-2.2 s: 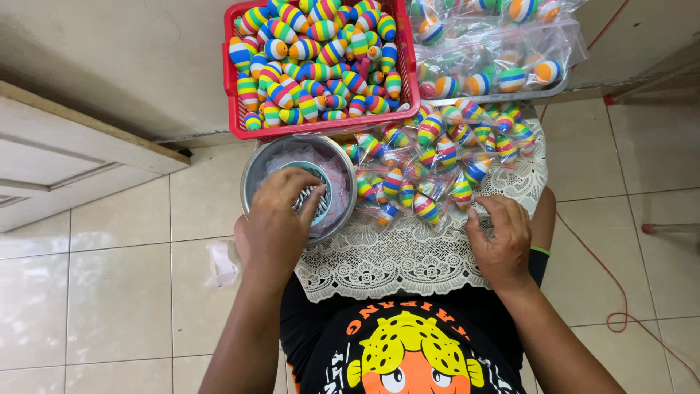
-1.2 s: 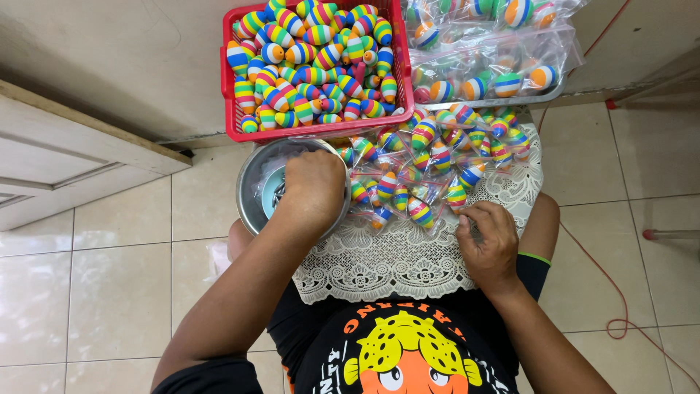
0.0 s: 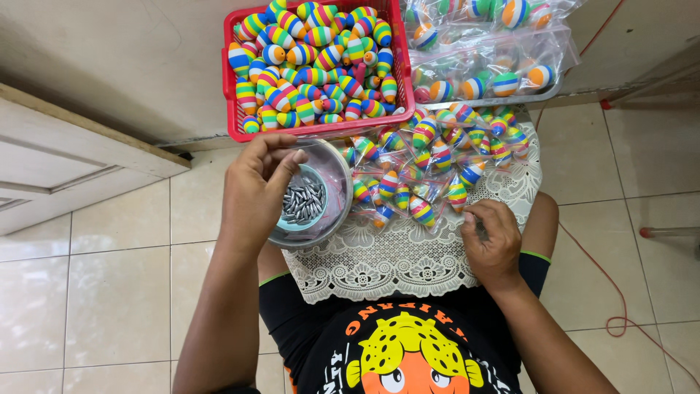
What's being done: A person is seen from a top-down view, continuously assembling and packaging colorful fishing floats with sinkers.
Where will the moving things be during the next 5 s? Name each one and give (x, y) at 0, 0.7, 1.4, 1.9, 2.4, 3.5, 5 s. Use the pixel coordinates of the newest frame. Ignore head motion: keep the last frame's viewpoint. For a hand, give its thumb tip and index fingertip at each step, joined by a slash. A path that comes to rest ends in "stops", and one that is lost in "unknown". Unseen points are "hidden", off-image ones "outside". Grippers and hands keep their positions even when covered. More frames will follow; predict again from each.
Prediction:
small clear zip bag: (310, 156) (370, 191) (378, 201) (379, 220) (383, 222) (382, 216) (378, 220)
left hand: (299, 155)/(295, 141) (370, 199)/(367, 200) (354, 201)/(358, 190) (393, 247)/(390, 193) (395, 241)/(389, 200) (394, 227)/(387, 191) (390, 226)/(392, 199)
right hand: (471, 214)/(466, 212) (384, 222)/(387, 200) (400, 202)/(394, 205) (386, 213)/(399, 238) (416, 219)/(404, 215) (403, 218)/(386, 220) (384, 229)/(379, 222)

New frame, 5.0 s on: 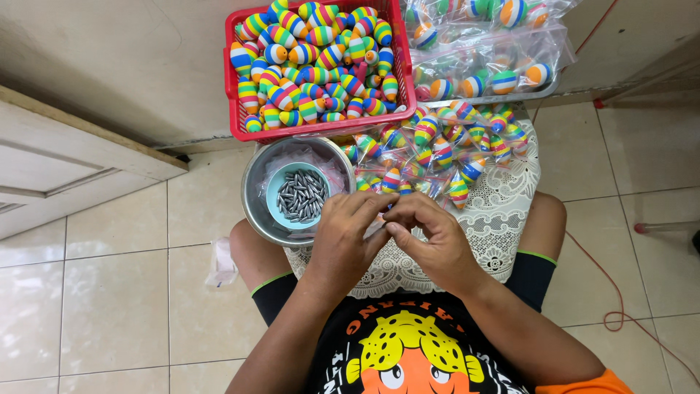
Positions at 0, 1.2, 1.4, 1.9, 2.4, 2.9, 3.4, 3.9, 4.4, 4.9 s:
small clear zip bag: (383, 217) (397, 210) (396, 207) (403, 198) (396, 218) (385, 226) (389, 233) (402, 226) (357, 203) (351, 197)
left hand: (395, 223)/(397, 196) (349, 218)/(341, 185) (425, 238)/(397, 169) (420, 220)/(402, 173) (413, 231)/(405, 186) (404, 240)/(393, 200) (413, 244)/(403, 212) (424, 236)/(416, 203) (385, 211)/(367, 183) (373, 204)/(355, 179)
right hand: (389, 225)/(385, 219) (407, 223)/(404, 222) (405, 227)/(410, 220) (426, 226)/(432, 190) (408, 241)/(403, 230) (408, 251)/(394, 239) (409, 245)/(395, 222) (420, 242)/(409, 211) (421, 254)/(418, 229) (421, 253)/(426, 240)

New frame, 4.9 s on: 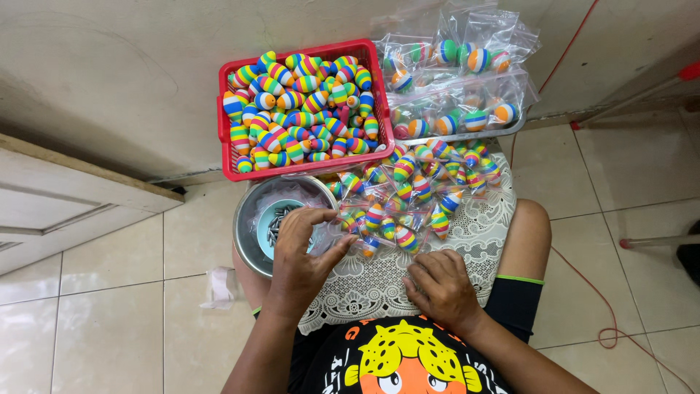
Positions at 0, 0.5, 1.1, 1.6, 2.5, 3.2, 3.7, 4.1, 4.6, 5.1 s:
small clear zip bag: (331, 233) (333, 239) (302, 253) (303, 249) (294, 255) (296, 251) (330, 217) (351, 232) (365, 232) (361, 229)
rainbow striped fishing float: (346, 62) (346, 62) (346, 62) (346, 62) (321, 65) (320, 62) (371, 199) (371, 222) (367, 231) (360, 229)
left hand: (353, 240)/(335, 217) (358, 247)/(340, 224) (327, 257)/(303, 230) (327, 257)/(303, 230) (318, 265)/(296, 241) (323, 261)/(301, 236) (352, 224)/(329, 192) (378, 239)/(361, 205) (382, 239)/(370, 207) (382, 242)/(348, 195)
right hand: (404, 281)/(409, 268) (407, 279)/(413, 271) (411, 277)/(413, 268) (421, 226)/(417, 211) (322, 68)/(313, 49) (325, 66)/(322, 51) (385, 206)/(382, 174) (382, 228)/(383, 206) (381, 231)/(377, 217) (389, 224)/(382, 223)

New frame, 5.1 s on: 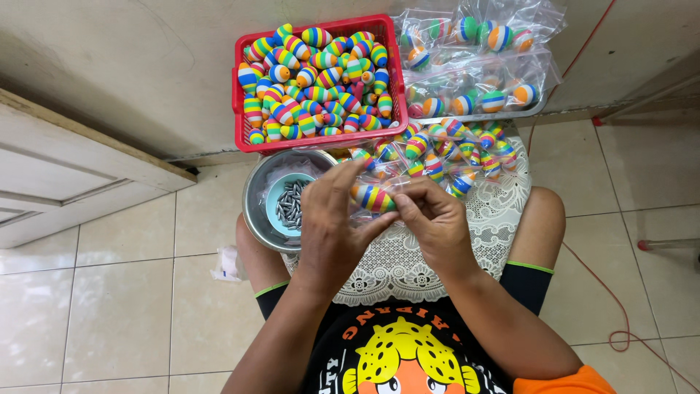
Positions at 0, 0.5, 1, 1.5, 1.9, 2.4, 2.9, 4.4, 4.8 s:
small clear zip bag: (374, 200) (373, 204) (372, 215) (382, 216) (381, 219) (385, 229) (386, 228) (367, 235) (370, 262)
rainbow striped fishing float: (373, 198) (361, 207) (363, 222) (376, 227) (378, 227) (384, 241) (385, 242) (363, 242) (369, 264)
left hand: (395, 213)/(362, 161) (387, 217)/(376, 194) (377, 227)/(362, 184) (387, 223)/(381, 217) (372, 208)/(377, 209) (385, 220)/(388, 221) (387, 222)/(386, 225) (352, 224)/(355, 228) (364, 254)/(364, 256)
right hand: (403, 199)/(395, 197) (393, 217)/(383, 215) (396, 224)/(388, 223) (387, 231)/(389, 207) (397, 219)/(392, 216) (391, 225)/(390, 223) (386, 227)/(384, 227) (379, 246)/(380, 249) (383, 275)/(382, 266)

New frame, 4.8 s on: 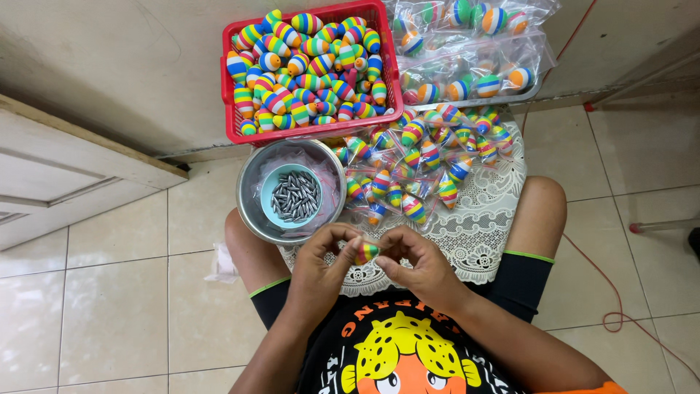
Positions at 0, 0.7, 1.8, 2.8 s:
small clear zip bag: (366, 250) (444, 213) (444, 140) (444, 140)
rainbow striped fishing float: (365, 252) (440, 214) (443, 139) (443, 139)
left hand: (360, 241)/(360, 244) (388, 252)/(385, 240) (397, 258)/(394, 243) (305, 215)/(306, 215)
right hand: (380, 262)/(378, 254) (456, 218)/(452, 209) (462, 174)/(459, 158) (414, 241)/(410, 234)

